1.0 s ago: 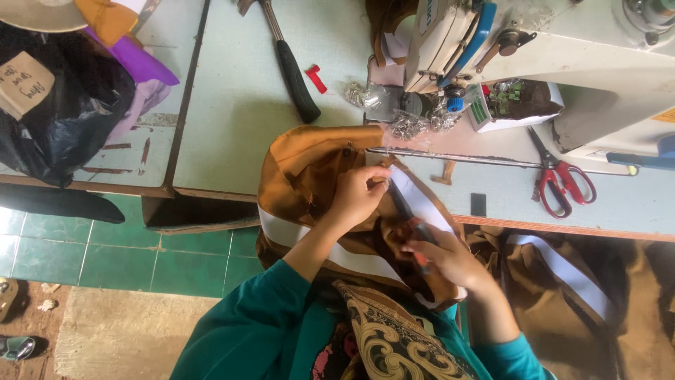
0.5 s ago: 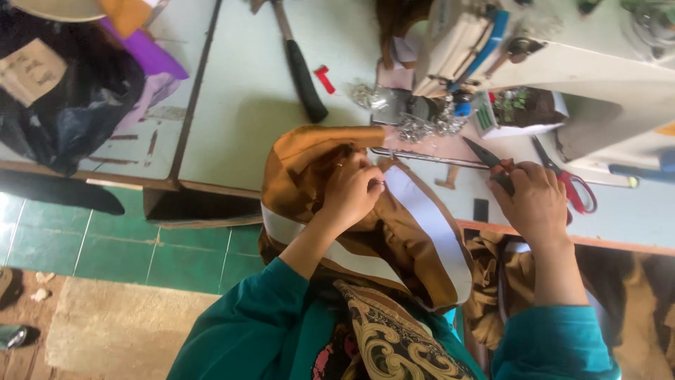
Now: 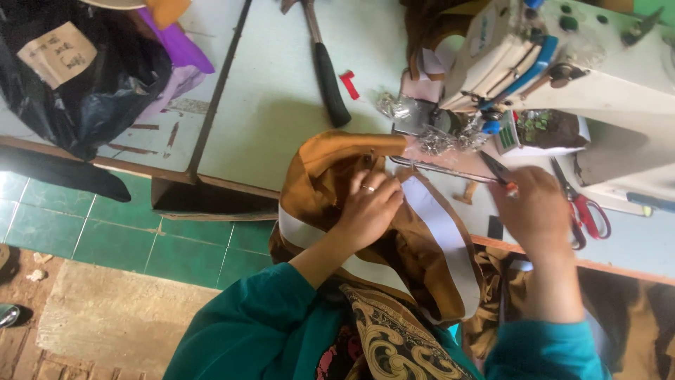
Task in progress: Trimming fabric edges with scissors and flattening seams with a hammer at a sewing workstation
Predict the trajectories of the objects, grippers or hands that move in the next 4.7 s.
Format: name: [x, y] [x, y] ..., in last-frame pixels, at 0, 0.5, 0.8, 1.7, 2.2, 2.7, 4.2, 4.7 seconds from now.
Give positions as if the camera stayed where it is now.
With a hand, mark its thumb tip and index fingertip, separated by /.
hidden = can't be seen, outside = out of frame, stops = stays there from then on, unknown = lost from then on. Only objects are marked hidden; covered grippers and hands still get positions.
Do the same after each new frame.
claw hammer with black grip: [321, 55] [320, 45] [339, 47] [449, 247] [444, 240] [450, 238] [340, 87] [351, 95]
brown garment with white waistband: [378, 224] [343, 209] [350, 208] [371, 228] [369, 225] [368, 226] [357, 224] [375, 229]
left hand: [397, 195]/[399, 195] [400, 195]/[396, 188] [401, 195]/[398, 191] [394, 202]/[391, 192] [393, 200]/[390, 182] [394, 201]/[390, 181] [393, 183]/[381, 183] [414, 181]/[414, 183]
right hand: [487, 188]/[493, 164] [321, 99]/[332, 67] [344, 82]/[354, 68] [454, 281]/[459, 244] [451, 276]/[453, 237] [454, 275]/[456, 234] [355, 117]/[356, 101] [388, 224]/[425, 210]

